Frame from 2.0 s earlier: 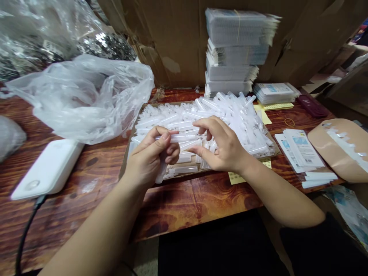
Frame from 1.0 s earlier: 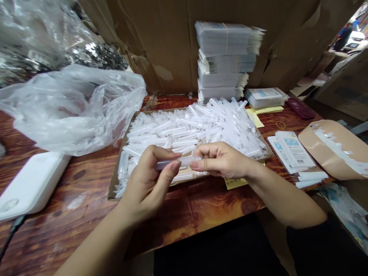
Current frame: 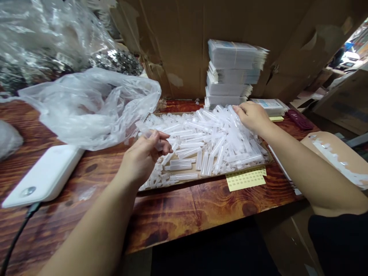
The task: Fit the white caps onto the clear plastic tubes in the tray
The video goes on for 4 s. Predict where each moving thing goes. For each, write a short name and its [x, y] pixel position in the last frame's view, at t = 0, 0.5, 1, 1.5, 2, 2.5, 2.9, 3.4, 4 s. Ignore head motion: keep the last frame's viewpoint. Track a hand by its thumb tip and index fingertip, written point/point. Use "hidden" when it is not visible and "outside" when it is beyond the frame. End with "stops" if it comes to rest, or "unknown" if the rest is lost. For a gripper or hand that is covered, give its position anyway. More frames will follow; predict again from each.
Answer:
clear plastic tube: [149, 135] [139, 137] [106, 129] [108, 131] [147, 131] [176, 145] [181, 150] [186, 151] [170, 143]
left hand: [162, 130]/[166, 138] [131, 117]/[149, 135] [86, 112]/[117, 131] [92, 113]/[120, 132] [152, 131]/[159, 136] [183, 147]/[183, 149] [186, 153]/[186, 153] [187, 154]/[187, 152] [175, 145]/[178, 145]
right hand: [232, 109]/[234, 116] [188, 153]/[184, 160] [164, 154]/[158, 158] [155, 164]/[155, 168] [177, 143]/[175, 143] [185, 142]/[187, 140] [186, 148]/[195, 148] [187, 148]/[199, 152] [223, 172]/[216, 177]

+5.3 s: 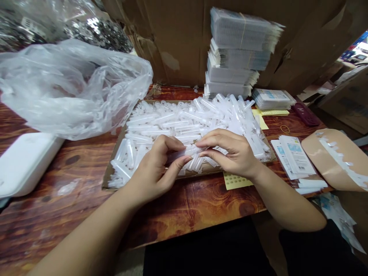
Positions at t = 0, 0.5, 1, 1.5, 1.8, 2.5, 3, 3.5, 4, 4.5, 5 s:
clear plastic tube: [182, 153] [192, 154] [196, 153] [247, 103] [240, 107] hidden hidden hidden hidden hidden hidden
bunch of clear plastic tubes: hidden hidden hidden hidden hidden hidden hidden [164, 126] [167, 133] [171, 140] [175, 148]
left hand: [184, 157]/[182, 153] [188, 159]/[186, 156] [189, 163]/[189, 169] [170, 146]/[167, 147] [167, 151]/[166, 153] [184, 151]/[187, 139] [177, 143]/[184, 139] [181, 133]/[170, 129] unknown
right hand: [200, 153]/[196, 152] [197, 154]/[204, 155] [194, 151]/[208, 162] [245, 96]/[246, 104] [234, 110]/[239, 114] [203, 152]/[207, 149] [212, 160]/[211, 166] [200, 168]/[193, 174] [195, 163]/[193, 164] [201, 148]/[198, 150] [208, 144]/[199, 152]

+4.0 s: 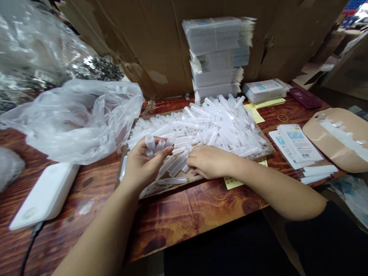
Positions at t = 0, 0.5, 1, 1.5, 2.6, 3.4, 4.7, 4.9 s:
bunch of clear plastic tubes: [161, 145] [164, 151] [169, 157] [172, 163] [162, 150] [168, 155] [173, 160] [172, 160]
right hand: [193, 168]/[193, 169] [192, 154]/[190, 156] [198, 149]/[193, 158] [195, 153]/[199, 162] [203, 160]/[202, 162] [194, 153]/[190, 154] [188, 154]/[194, 158] [187, 160]/[188, 161]

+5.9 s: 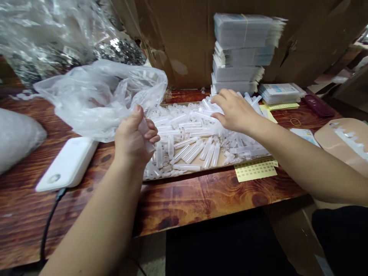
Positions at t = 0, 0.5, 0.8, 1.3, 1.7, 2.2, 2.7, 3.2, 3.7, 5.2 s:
bunch of clear plastic tubes: [145, 130] [124, 134] [126, 130] [139, 126] [169, 130] [190, 146] [193, 148] [184, 136] [176, 132] [179, 136]
clear plastic tube: hidden hidden hidden hidden [188, 131] [201, 148] [201, 149] [198, 143] [195, 137] [200, 148]
left hand: [144, 100]/[143, 118] [131, 116]/[126, 120] [135, 110]/[127, 114] [143, 107]/[140, 110] [186, 135]/[190, 132] [201, 149]/[198, 154] [197, 152]/[198, 155] [195, 138]/[190, 144] [193, 139]/[183, 138] [199, 147]/[188, 149]
right hand: [212, 115]/[208, 107] [167, 150]/[162, 156] [163, 151]/[161, 157] [171, 148]/[161, 148] [203, 134]/[213, 121] [210, 148]/[209, 147] [209, 151]/[216, 157] [218, 153]/[218, 155] [217, 144]/[216, 140] [204, 147]/[209, 150]

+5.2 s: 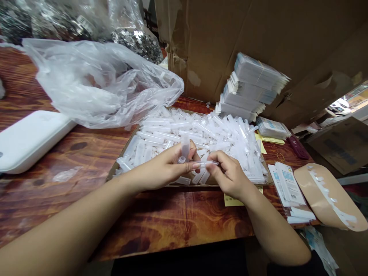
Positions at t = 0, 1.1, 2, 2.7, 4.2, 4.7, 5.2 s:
bunch of clear plastic tubes: [185, 147] [173, 129] [116, 110] [157, 118] hidden hidden [182, 140]
clear plastic tube: [202, 164] [241, 130] hidden hidden hidden hidden hidden
left hand: [203, 163]/[189, 162] [186, 129]/[180, 141] [123, 87]/[132, 101] [171, 113]/[157, 125] unknown
right hand: [206, 164]/[208, 168] [245, 135]/[245, 141] [168, 157]/[164, 164] [193, 135]/[190, 134] [223, 170]/[222, 172] [218, 169]/[215, 170] [202, 141]/[202, 136]

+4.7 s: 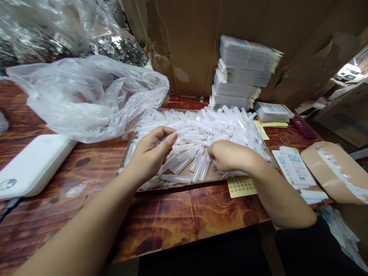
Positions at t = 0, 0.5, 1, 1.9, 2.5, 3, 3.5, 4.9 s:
bunch of clear plastic tubes: hidden [173, 141] [169, 142] [163, 150] [131, 129] [103, 124] [124, 126] [168, 140]
clear plastic tube: hidden [185, 136] [186, 138] [183, 137] [213, 123] hidden hidden hidden
left hand: [183, 135]/[174, 139] [187, 138]/[181, 145] [185, 139]/[179, 146] [185, 146]/[176, 136] [137, 111]/[132, 103] [105, 107]/[107, 115] [131, 114]/[123, 113] [173, 140]/[156, 141]
right hand: [218, 162]/[215, 164] [193, 138]/[192, 133] [186, 138]/[196, 142] [195, 127]/[204, 132] [208, 130]/[208, 125] [157, 159]/[155, 162] [152, 164]/[150, 165] [176, 136]/[178, 139]

